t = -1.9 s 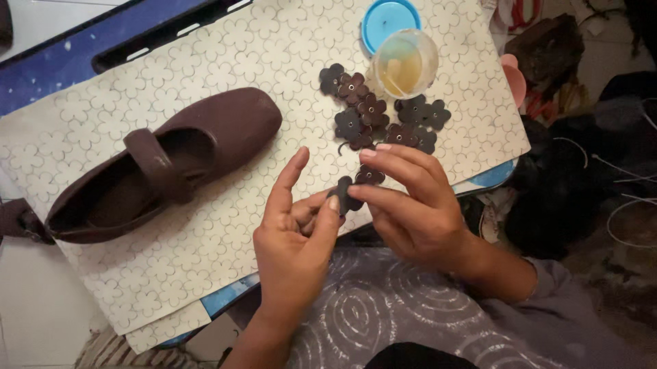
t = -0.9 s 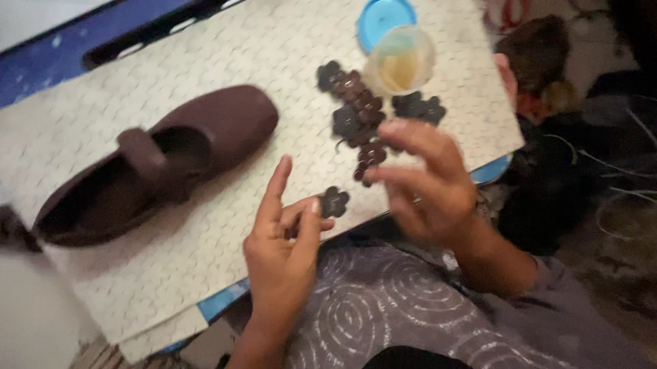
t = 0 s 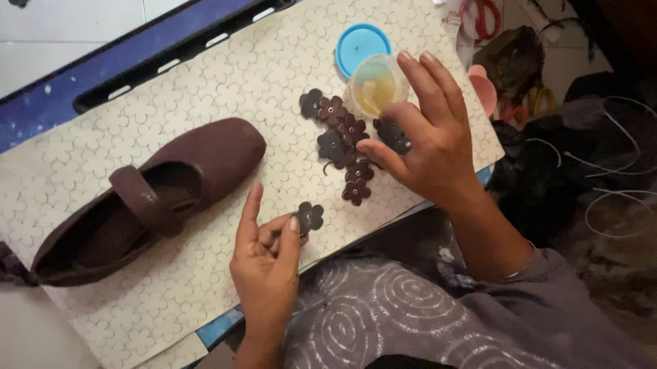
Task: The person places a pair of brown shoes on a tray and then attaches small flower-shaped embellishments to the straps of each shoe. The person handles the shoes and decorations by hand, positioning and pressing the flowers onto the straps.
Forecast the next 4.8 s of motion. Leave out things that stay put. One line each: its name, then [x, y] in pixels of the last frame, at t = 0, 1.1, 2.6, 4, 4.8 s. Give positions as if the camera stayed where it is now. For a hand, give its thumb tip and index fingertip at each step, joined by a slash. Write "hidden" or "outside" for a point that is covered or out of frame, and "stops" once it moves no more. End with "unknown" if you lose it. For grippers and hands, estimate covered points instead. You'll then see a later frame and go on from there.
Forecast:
brown Mary Jane shoe: [149, 202] [149, 202] [173, 211] [201, 238] [217, 233]
brown leather flower: [308, 216] [314, 228] [228, 235] [216, 259] [223, 254]
left hand: [294, 226]/[256, 187] [298, 232]/[258, 191] [207, 235]/[184, 236] [222, 255]/[222, 260] [235, 253]/[219, 259]
right hand: [359, 143]/[389, 119] [342, 231]/[324, 228] [251, 224]/[232, 169] [237, 249]/[214, 192] [281, 235]/[261, 179]

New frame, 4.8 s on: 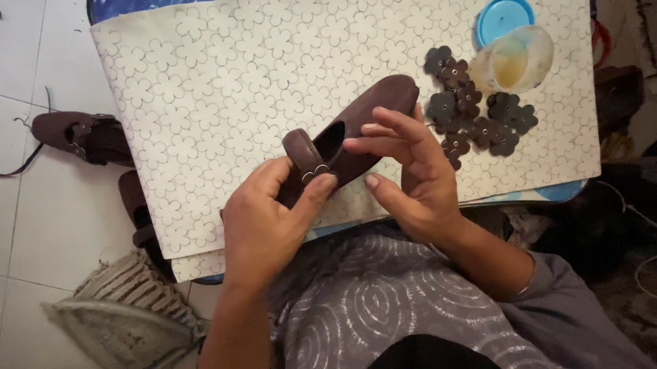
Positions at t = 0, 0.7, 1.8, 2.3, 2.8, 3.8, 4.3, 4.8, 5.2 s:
brown Mary Jane shoe: [320, 156] [190, 174] [258, 143] stops
brown leather flower: [317, 178] [183, 192] [267, 103] stops
brown leather flower: [454, 161] [454, 161] [454, 161] [453, 166] [438, 193] [409, 200] [397, 192] [399, 188] [417, 200]
left hand: [329, 181]/[306, 184] [204, 199]/[192, 190] [420, 190]/[426, 172] [444, 175]/[442, 157] [426, 202]/[422, 172] [392, 195]/[388, 163] [388, 196]/[382, 161] [390, 188]/[380, 153] [398, 205]/[382, 150]
right hand: [371, 181]/[382, 116] [515, 128]/[577, 77] [477, 118]/[520, 104] [503, 182]/[504, 161] [480, 212]/[466, 200] [496, 142]/[506, 119] [459, 99]/[492, 67] [476, 148]/[505, 133] [450, 215]/[431, 202]

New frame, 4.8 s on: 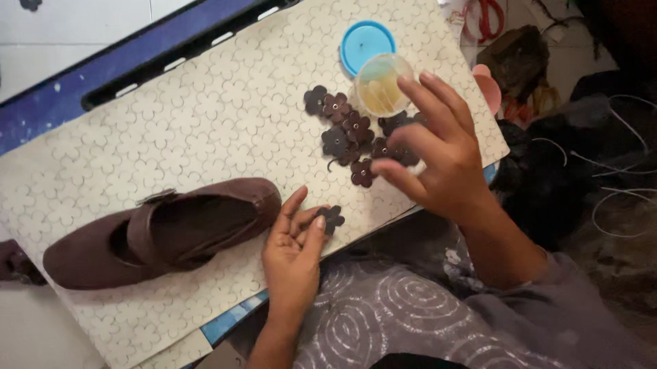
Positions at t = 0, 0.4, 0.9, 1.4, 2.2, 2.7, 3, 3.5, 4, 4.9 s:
brown Mary Jane shoe: [162, 234] [162, 234] [162, 234] [162, 234] [162, 234] [162, 234] [180, 223] [199, 251] [189, 255] [225, 257]
brown leather flower: [157, 197] [157, 197] [157, 197] [157, 197] [157, 197] [157, 197] [162, 185] [173, 220] [161, 226] [198, 229]
brown leather flower: [330, 218] [334, 234] [323, 249] [321, 250] [281, 279] [212, 277] [212, 261] [230, 273] [229, 267] [257, 281]
left hand: [320, 221]/[304, 189] [319, 244]/[292, 194] [310, 255]/[276, 203] [309, 255]/[276, 205] [269, 278]/[248, 224] [199, 264]/[166, 251] [220, 244]/[192, 251] [257, 283]/[222, 265] [251, 278]/[225, 270] [269, 281]/[250, 283]
right hand: [373, 168]/[397, 146] [369, 239]/[345, 235] [359, 236]/[340, 234] [364, 244]/[343, 241] [294, 266]/[293, 268] [254, 256]/[228, 219] [247, 242]/[223, 187] [266, 254]/[242, 207] [267, 248]/[246, 200] [289, 269]/[258, 235]

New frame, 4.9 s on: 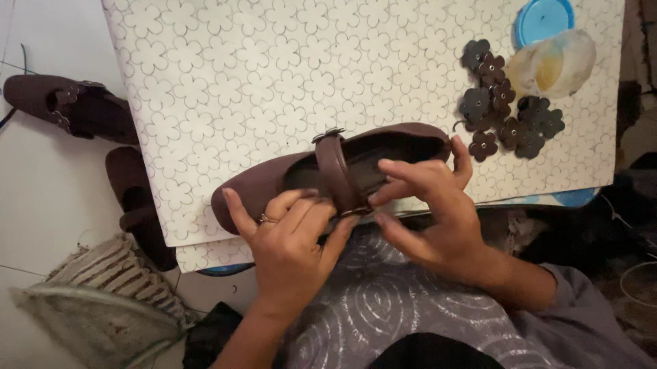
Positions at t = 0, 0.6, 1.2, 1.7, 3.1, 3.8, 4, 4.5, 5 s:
brown Mary Jane shoe: [331, 176] [330, 180] [283, 132] [290, 127] stops
brown leather flower: [328, 135] [331, 146] [276, 97] [283, 82] stops
brown leather flower: [355, 212] [368, 209] [310, 168] hidden [324, 164] stops
brown leather flower: [475, 105] [475, 105] [475, 105] [475, 105] [459, 176] [436, 185] [424, 188] [407, 178] [419, 174]
left hand: [354, 219]/[332, 213] [358, 216]/[330, 230] [321, 168]/[287, 184] [357, 168]/[323, 160] [442, 177]/[442, 160] [416, 184]/[417, 163] [406, 182]/[403, 163] [392, 180]/[388, 154] [401, 175]/[396, 146]
right hand: [383, 214]/[385, 166] [397, 225]/[400, 184] [554, 117]/[602, 79] [489, 109]/[530, 67] [479, 183]/[480, 169] [460, 189]/[456, 178] [465, 195]/[459, 186] [493, 108]/[526, 80] [502, 132]/[540, 113]

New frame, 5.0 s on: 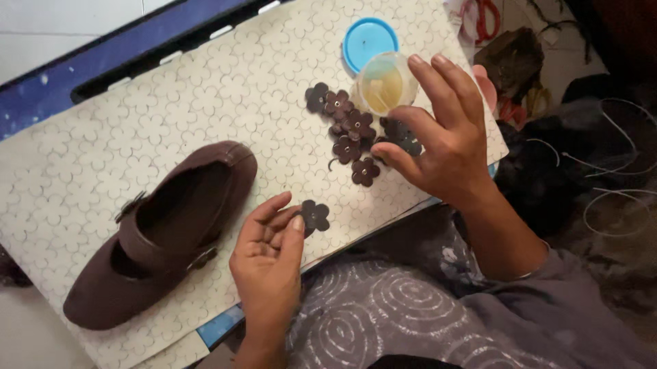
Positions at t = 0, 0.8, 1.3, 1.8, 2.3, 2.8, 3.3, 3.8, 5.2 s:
brown Mary Jane shoe: [161, 236] [161, 236] [161, 236] [161, 236] [161, 236] [161, 236] [137, 255] [226, 252] [231, 260]
brown leather flower: [130, 206] [130, 206] [130, 206] [130, 206] [130, 206] [130, 206] [102, 224] [210, 205] [215, 216]
brown leather flower: [202, 258] [202, 258] [202, 258] [202, 258] [202, 258] [202, 258] [228, 261] [254, 264] [259, 284]
brown leather flower: [313, 216] [321, 234] [315, 240] [270, 284] [244, 303] [189, 272] [168, 264] [217, 241] [226, 274]
left hand: [297, 223]/[286, 196] [307, 237]/[294, 204] [300, 242]/[285, 209] [262, 281]/[260, 253] [242, 281]/[244, 257] [160, 281]/[144, 256] [91, 291]/[86, 211] [134, 232]/[171, 176] [239, 261]/[170, 202]
right hand: [373, 149]/[400, 119] [360, 231]/[336, 231] [358, 258]/[344, 255] [292, 261]/[262, 230] [282, 279]/[227, 237] [234, 246]/[178, 192] [214, 234]/[134, 173] [242, 216]/[188, 147] [268, 256]/[212, 178]

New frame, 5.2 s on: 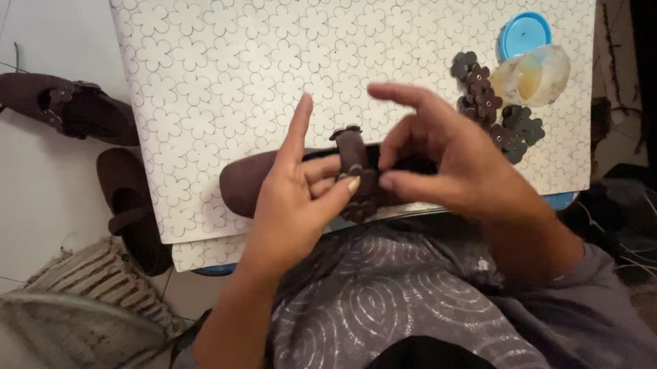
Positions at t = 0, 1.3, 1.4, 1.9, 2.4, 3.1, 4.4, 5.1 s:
brown Mary Jane shoe: [337, 180] [333, 183] [331, 186] [297, 130] [311, 127] stops
brown leather flower: [346, 132] [340, 150] [337, 154] [309, 96] [323, 87] stops
brown leather flower: [359, 211] hidden hidden [322, 176] [325, 174] [329, 171] stops
brown leather flower: [360, 182] [351, 207] [359, 209] [315, 165] [324, 148] stops
brown leather flower: [488, 104] [488, 104] [488, 104] [488, 104] [488, 104] [490, 114] [455, 186] [431, 194]
left hand: [349, 183]/[299, 104] [341, 213]/[311, 131] [337, 212]/[305, 132] [294, 173]/[253, 86] [386, 169]/[390, 145] [473, 139]/[481, 111] [440, 178]/[429, 138] [418, 188]/[402, 144]
right hand: [386, 187]/[371, 93] [347, 231]/[360, 135] [350, 233]/[364, 142] [509, 124]/[556, 85] [478, 119]/[513, 89] [491, 144]/[526, 118] [470, 203]/[463, 184] [452, 221]/[443, 205]

